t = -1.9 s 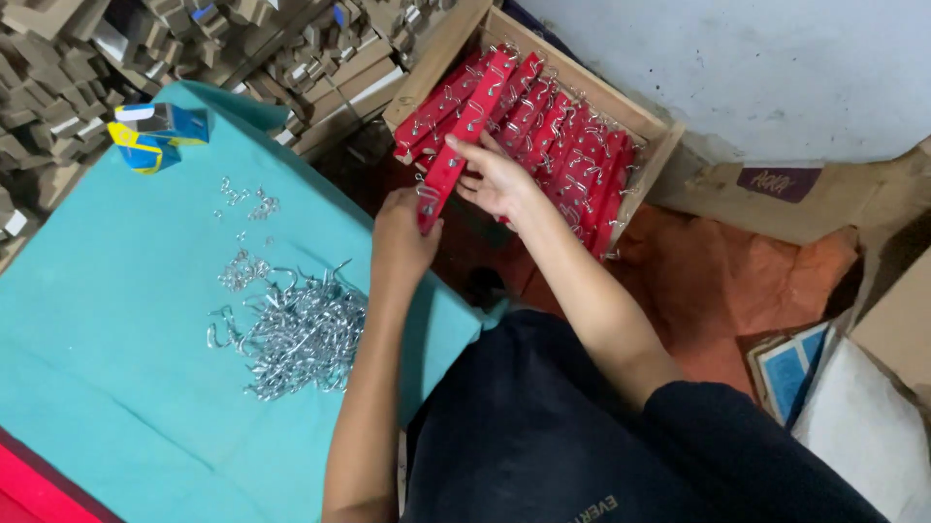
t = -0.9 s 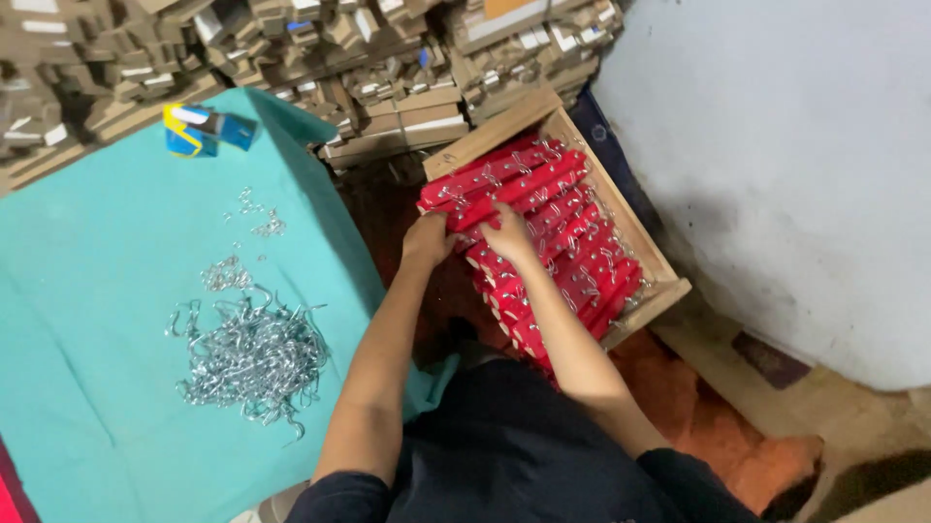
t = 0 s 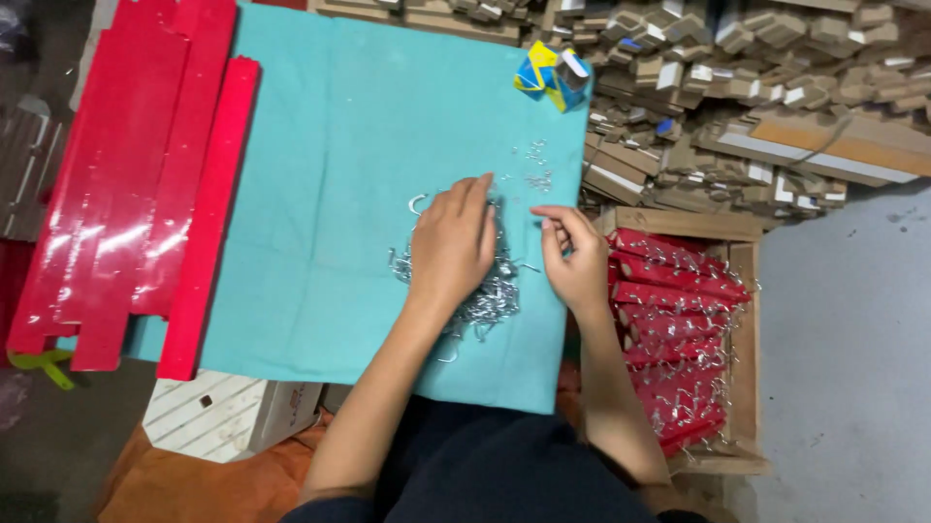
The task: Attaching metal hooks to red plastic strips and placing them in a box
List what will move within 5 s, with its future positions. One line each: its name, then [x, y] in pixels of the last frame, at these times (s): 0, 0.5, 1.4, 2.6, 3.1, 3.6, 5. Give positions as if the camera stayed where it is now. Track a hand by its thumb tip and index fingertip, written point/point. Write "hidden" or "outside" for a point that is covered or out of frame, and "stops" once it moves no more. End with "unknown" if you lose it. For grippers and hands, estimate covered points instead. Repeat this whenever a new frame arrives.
long red plastic strip: [211, 218] [206, 217] [230, 223] [335, 184] [346, 178] [343, 180] [323, 185]
left hand: [487, 212]/[486, 174] [223, 230]/[206, 179] [224, 239]/[231, 200] [325, 165]/[309, 122] [344, 130]/[350, 102] [320, 123]/[330, 91] [328, 159]/[325, 91]
right hand: [546, 221]/[533, 208] [374, 210]/[362, 204] [233, 180]/[243, 164] [349, 151]/[359, 134] [341, 146]/[362, 112] [339, 149]/[355, 105] [547, 167]/[547, 163]

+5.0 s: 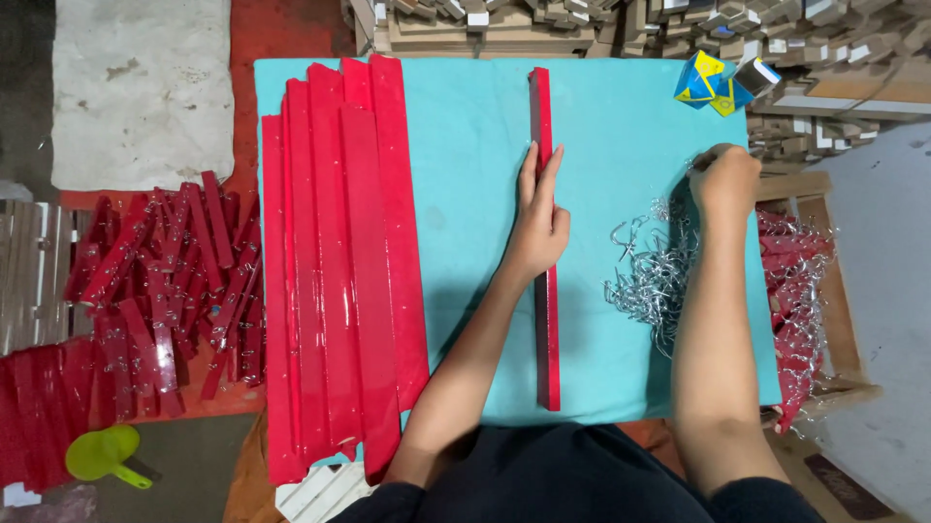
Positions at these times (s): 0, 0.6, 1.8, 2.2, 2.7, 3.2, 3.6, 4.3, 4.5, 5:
small metal screw eye: hidden [679, 141] [554, 114] [548, 114] [551, 117] [548, 117] [547, 115] [543, 122] [556, 118] [551, 117]
left hand: [555, 212]/[563, 147] [554, 209]/[554, 147] [554, 211]/[543, 139] stops
right hand: [700, 169]/[699, 165] [661, 145]/[662, 140] [553, 124]/[555, 121] [547, 124]/[552, 128] [542, 133]/[545, 104] [542, 121]/[549, 125] [545, 130]/[543, 112] [540, 123]/[550, 129] [548, 126]/[546, 113] [543, 121]/[548, 120]

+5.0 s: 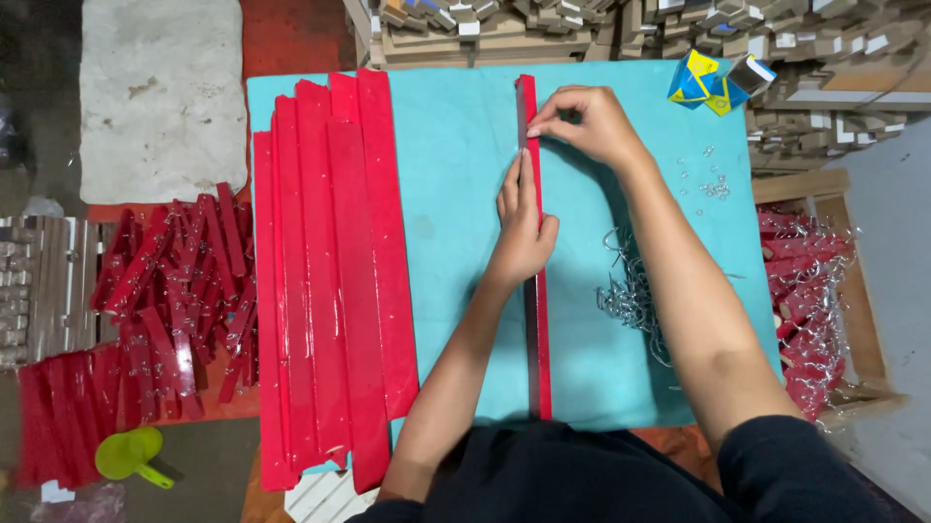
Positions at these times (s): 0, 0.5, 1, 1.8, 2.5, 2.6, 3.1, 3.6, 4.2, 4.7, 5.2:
long red plastic strip: [534, 248] [533, 246] [533, 246] [533, 245] [532, 248] [530, 242] [552, 222] [553, 226] [544, 241] stops
small metal screw eye: hidden hidden hidden hidden hidden hidden [683, 171] [654, 208] [560, 313] [557, 332] [557, 332]
left hand: [546, 217]/[525, 155] [545, 217]/[527, 154] [543, 219]/[524, 155] [542, 219]/[524, 154] [541, 216]/[524, 153] [536, 210]/[518, 153] [535, 205]/[527, 153] [569, 252]/[563, 191] [552, 250]/[546, 198] stops
right hand: [527, 132]/[533, 130] [536, 132]/[526, 123] [532, 128]/[545, 129] [534, 129]/[544, 130] [539, 122]/[561, 145] [581, 118]/[600, 141] [681, 181]/[689, 173] [660, 214]/[659, 209] [568, 315]/[566, 312] [563, 333]/[561, 331] [565, 333]/[564, 333]

